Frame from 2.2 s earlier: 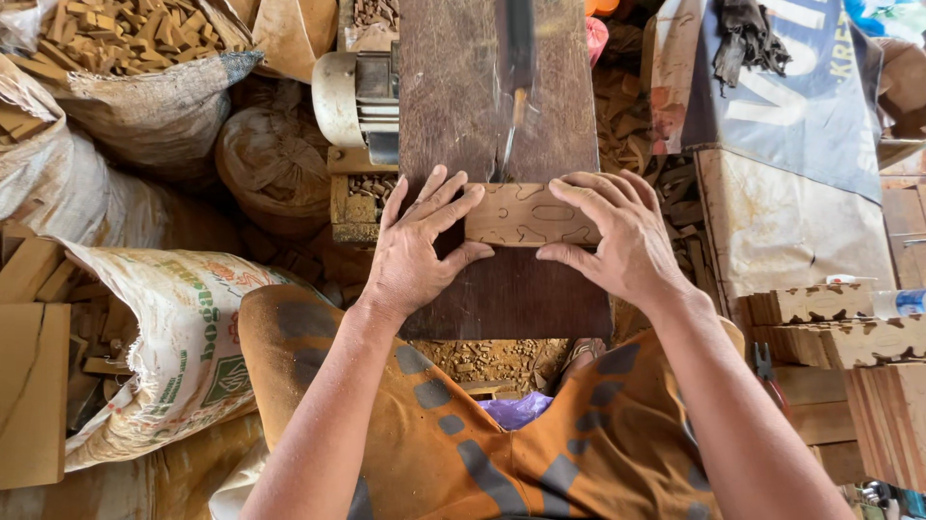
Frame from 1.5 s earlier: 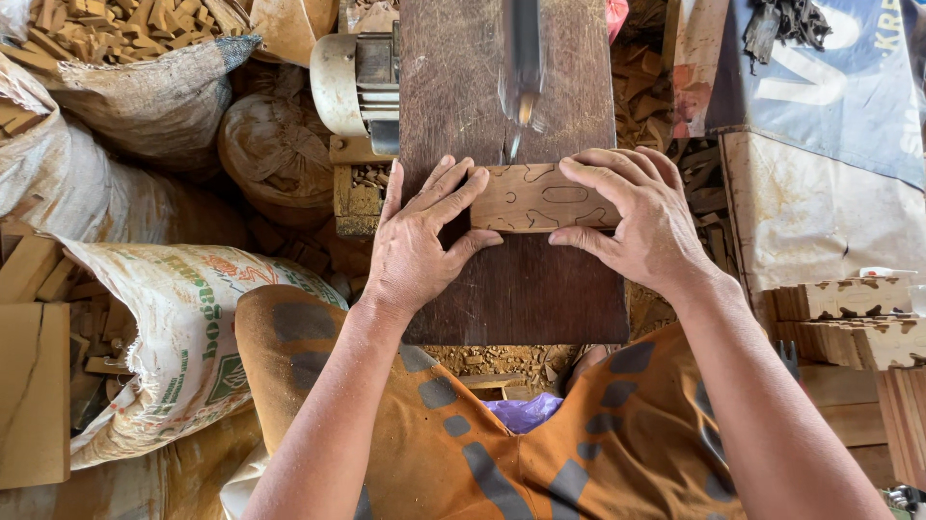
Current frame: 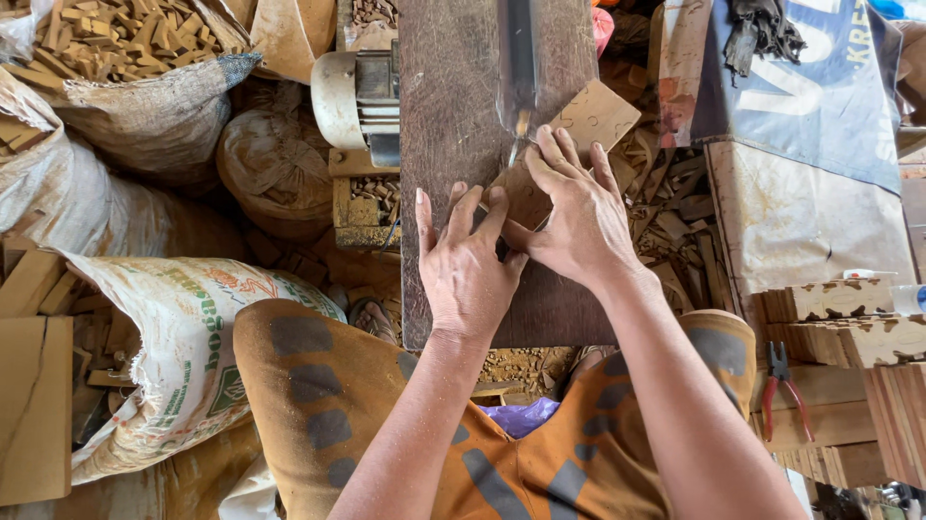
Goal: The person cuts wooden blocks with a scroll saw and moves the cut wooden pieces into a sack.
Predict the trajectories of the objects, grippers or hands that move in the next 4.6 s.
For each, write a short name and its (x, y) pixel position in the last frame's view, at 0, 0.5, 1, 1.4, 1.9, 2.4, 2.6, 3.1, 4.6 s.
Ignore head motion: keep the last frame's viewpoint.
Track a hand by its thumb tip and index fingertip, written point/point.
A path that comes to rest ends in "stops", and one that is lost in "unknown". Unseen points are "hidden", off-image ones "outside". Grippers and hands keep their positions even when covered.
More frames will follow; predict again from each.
wooden block with traced pattern: (557, 156) (548, 138) (535, 129) (531, 125) (531, 119) (527, 119) (527, 117) (526, 115) (443, 138)
left hand: (522, 250)/(503, 193) (529, 250)/(515, 208) (539, 257)/(531, 233) (536, 255)/(531, 238) (530, 251)/(531, 235) (465, 183)/(465, 159) (486, 120)/(472, 82) (508, 139)/(473, 64) (491, 171)/(467, 108)
right hand: (495, 227)/(527, 149) (520, 222)/(509, 130) (530, 218)/(501, 127) (529, 211)/(502, 128) (533, 208)/(506, 129) (529, 205)/(501, 133) (527, 209)/(495, 136) (491, 205)/(555, 155) (509, 193)/(486, 126)

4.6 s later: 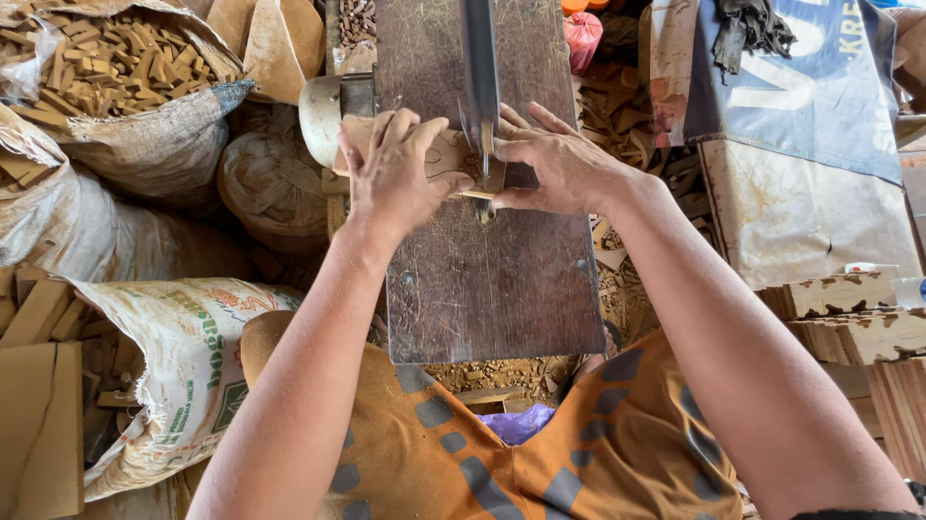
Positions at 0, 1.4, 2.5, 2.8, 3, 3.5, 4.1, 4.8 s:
wooden block with traced pattern: (424, 156) (627, 210) (430, 327) (422, 277) (413, 251) (416, 232) (418, 228) (431, 243)
left hand: (472, 185)/(447, 126) (286, 257)/(269, 236) (385, 368)/(377, 297) (392, 315)/(377, 260) (390, 286)/(365, 222) (394, 264)/(370, 205) (396, 263)/(371, 203) (407, 306)/(373, 234)
right hand: (489, 207)/(464, 142) (682, 295)/(703, 232) (516, 374)/(518, 278) (486, 308)/(495, 249) (487, 279)/(501, 229) (489, 256)/(496, 208) (493, 252)/(497, 203) (519, 247)/(499, 191)

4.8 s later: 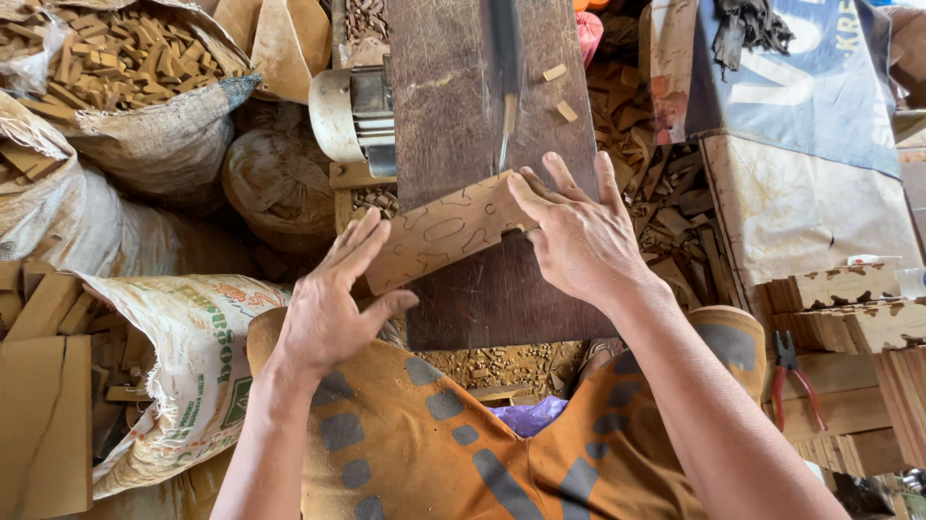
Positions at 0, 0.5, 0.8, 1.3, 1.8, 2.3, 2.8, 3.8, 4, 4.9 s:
wooden block with traced pattern: (446, 231) (473, 247) (492, 253) (530, 247) (535, 244) (536, 236) (547, 226) (547, 160) (543, 158) (583, 224)
left hand: (424, 294)/(389, 223) (420, 321)/(426, 276) (463, 332)/(456, 294) (542, 336)/(519, 301) (540, 320)/(532, 297) (544, 319)/(534, 291) (581, 311)/(556, 281) (489, 174)/(486, 175) (487, 173)/(482, 181) (422, 216)/(410, 201)
right hand: (533, 236)/(513, 179) (564, 220)/(516, 169) (560, 210)/(512, 162) (556, 197)/(504, 147) (551, 191)/(500, 147) (552, 179)/(499, 145) (482, 229)/(499, 137) (529, 199)/(528, 120) (530, 192)/(533, 127) (569, 264)/(592, 209)

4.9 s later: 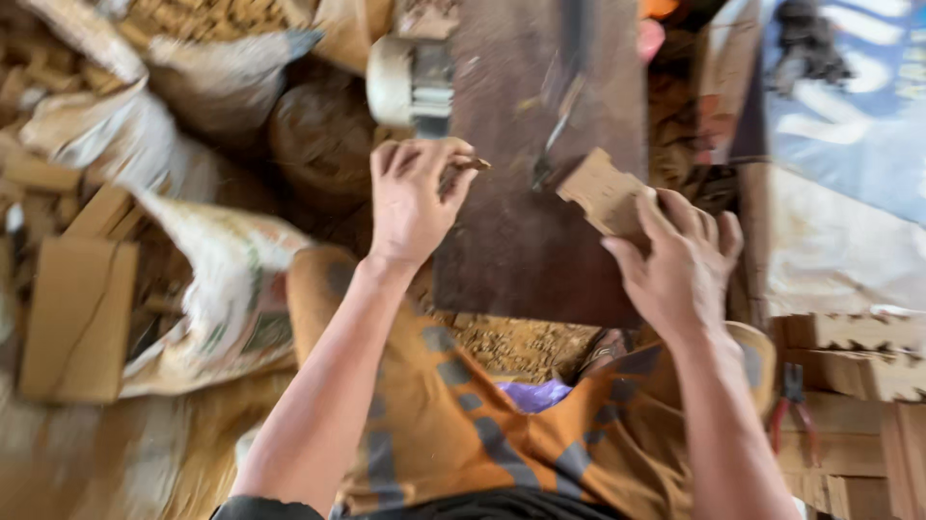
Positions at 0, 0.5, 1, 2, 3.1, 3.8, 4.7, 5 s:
wooden block with traced pattern: (629, 209) (597, 236) (607, 200) (613, 174) (614, 115) (589, 102) (556, 89) (538, 94)
left hand: (475, 171)/(469, 153) (266, 369)/(261, 336) (561, 245)/(526, 146) (562, 207)/(539, 137) (583, 216)/(541, 159) (566, 120)/(539, 57) (561, 123)/(533, 34) (557, 141)/(563, 68)
right hand: (608, 246)/(642, 196) (595, 264)/(608, 219) (589, 236)/(594, 171) (588, 206)/(595, 142) (556, 184)/(578, 110) (575, 190)/(567, 130) (551, 165)/(604, 103) (563, 170)/(583, 77)

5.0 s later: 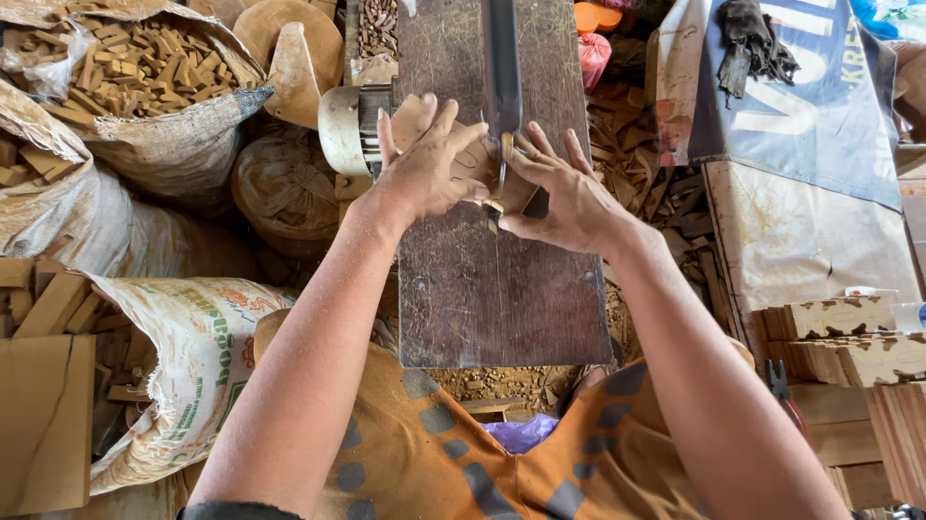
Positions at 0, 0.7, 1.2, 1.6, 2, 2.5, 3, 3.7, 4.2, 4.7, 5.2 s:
wooden block with traced pattern: (463, 156) (446, 155) (424, 238) (449, 238) (443, 228) (442, 225) (446, 244) (488, 272) (524, 262) (554, 243) (548, 203)
left hand: (490, 196)/(485, 127) (486, 188)/(473, 132) (433, 279)/(420, 210) (440, 273)/(413, 206) (433, 260)/(408, 194) (431, 254)/(408, 188) (426, 298)/(388, 222) (463, 345)/(455, 285) (548, 354)/(516, 307) (480, 220)/(476, 220) (486, 191)/(474, 204)
right hand: (498, 226)/(502, 136) (487, 221)/(493, 141) (579, 253)/(587, 239) (507, 277)/(522, 226) (502, 261)/(515, 212) (501, 257)/(513, 209) (538, 245)/(512, 196) (543, 229)/(503, 179) (468, 264)/(496, 175) (503, 254)/(476, 177) (530, 234)/(524, 152)

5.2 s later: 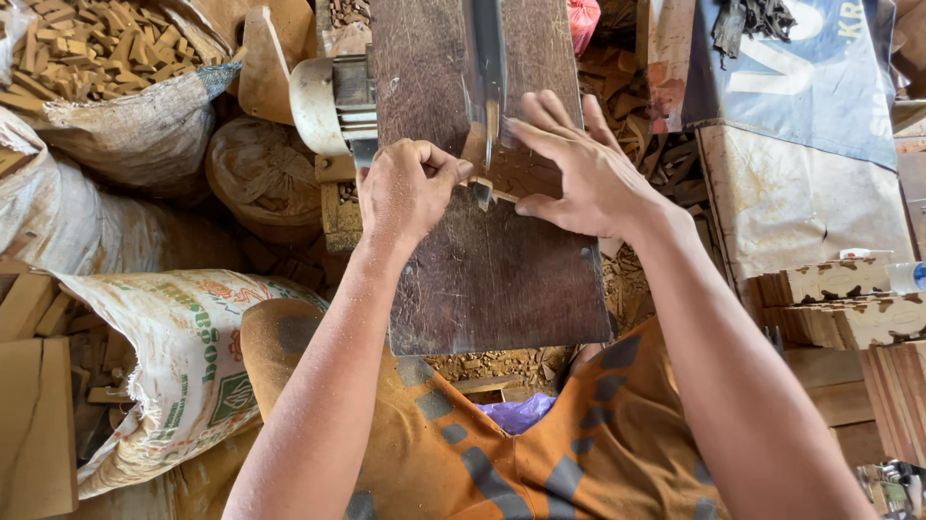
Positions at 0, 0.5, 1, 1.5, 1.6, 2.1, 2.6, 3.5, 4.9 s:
wooden block with traced pattern: (538, 173) (533, 164) (571, 157) (512, 275) (508, 264) (498, 213) (498, 205) (494, 202) (512, 184)
left hand: (472, 164)/(460, 179) (466, 168)/(457, 175) (406, 168)/(396, 162) (486, 331)/(449, 247) (475, 307)/(446, 234) (483, 251)/(436, 183) (481, 243)/(438, 176) (477, 239)/(439, 165) (510, 260)/(490, 227)
right hand: (520, 208)/(510, 120) (516, 197)/(518, 133) (559, 193)/(572, 142) (533, 309)/(549, 229) (528, 294)/(547, 220) (497, 246)/(527, 175) (499, 238)/(529, 167) (491, 234)/(528, 166) (502, 148)/(478, 136)

